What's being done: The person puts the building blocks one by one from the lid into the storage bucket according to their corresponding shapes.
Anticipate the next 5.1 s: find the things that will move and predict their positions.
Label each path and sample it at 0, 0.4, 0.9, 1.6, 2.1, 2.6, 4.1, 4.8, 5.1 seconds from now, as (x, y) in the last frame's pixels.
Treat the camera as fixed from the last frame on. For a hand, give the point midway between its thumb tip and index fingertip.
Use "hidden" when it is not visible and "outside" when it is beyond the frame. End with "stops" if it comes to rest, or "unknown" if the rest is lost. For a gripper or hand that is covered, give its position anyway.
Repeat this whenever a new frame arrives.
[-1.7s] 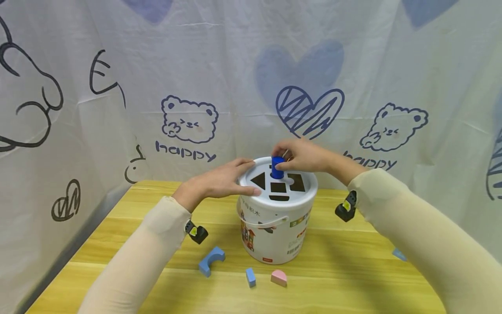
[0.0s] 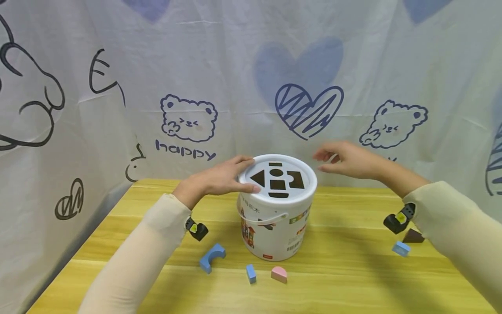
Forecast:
dark brown triangular block: (413, 236) (413, 236) (413, 236) (413, 236) (413, 236) (416, 237) (412, 235) (398, 220) (384, 209)
right hand: (311, 164) (329, 167) (352, 177) (379, 203) (395, 218) (401, 227) (396, 228) (380, 217) (369, 208)

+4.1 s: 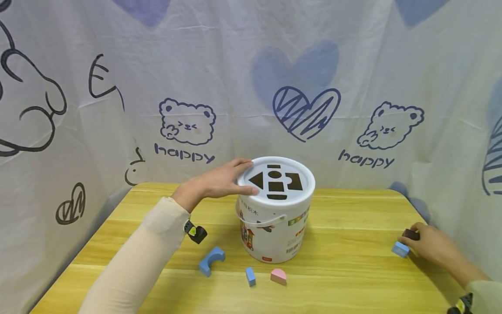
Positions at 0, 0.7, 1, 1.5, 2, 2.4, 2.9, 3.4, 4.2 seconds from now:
dark brown triangular block: (410, 235) (396, 220) (381, 209) (359, 193) (338, 177) (322, 169) (297, 167) (276, 169) (257, 175)
right hand: (395, 229) (379, 218) (368, 209) (349, 191) (331, 178) (317, 169) (293, 167) (273, 168) (254, 175)

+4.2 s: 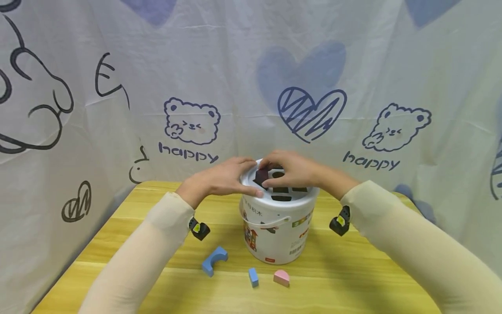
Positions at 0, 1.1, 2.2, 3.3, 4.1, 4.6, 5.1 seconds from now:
light blue rectangular block: (406, 255) (406, 255) (406, 255) (406, 255) (406, 254) (402, 252) (385, 230)
right hand: (259, 176) (280, 176) (341, 196) (387, 232) (394, 244) (391, 241) (375, 222)

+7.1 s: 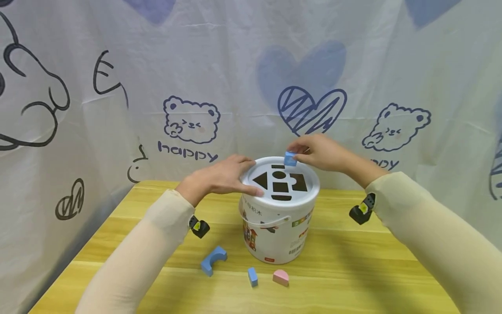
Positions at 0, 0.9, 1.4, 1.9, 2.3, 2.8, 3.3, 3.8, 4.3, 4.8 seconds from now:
light blue rectangular block: (291, 159) (278, 162) hidden hidden hidden hidden hidden hidden hidden hidden
right hand: (287, 156) (275, 161) (278, 163) (284, 164) (292, 171) (305, 181) (314, 200) (309, 226) (296, 246) (283, 264)

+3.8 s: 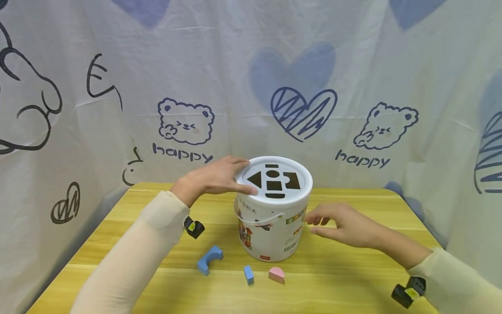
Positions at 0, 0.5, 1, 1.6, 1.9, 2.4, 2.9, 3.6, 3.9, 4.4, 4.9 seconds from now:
pink semicircle block: (276, 275) (276, 275) (276, 275) (275, 274) (275, 277) (278, 273) (278, 267) (281, 251) (283, 236) (284, 209) (280, 185)
right hand: (302, 223) (289, 243) (278, 261) (270, 267) (269, 269) (272, 268) (271, 263) (274, 248) (275, 236) (279, 209) (275, 186)

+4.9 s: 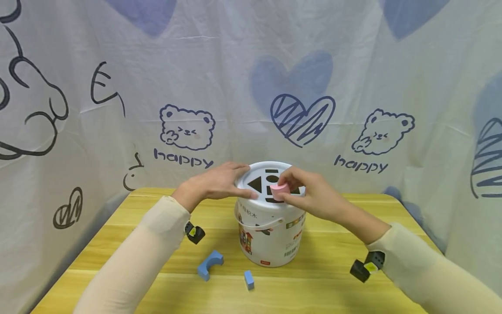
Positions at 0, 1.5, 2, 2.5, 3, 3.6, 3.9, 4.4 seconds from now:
right hand: (276, 191) (281, 185) (292, 180) stops

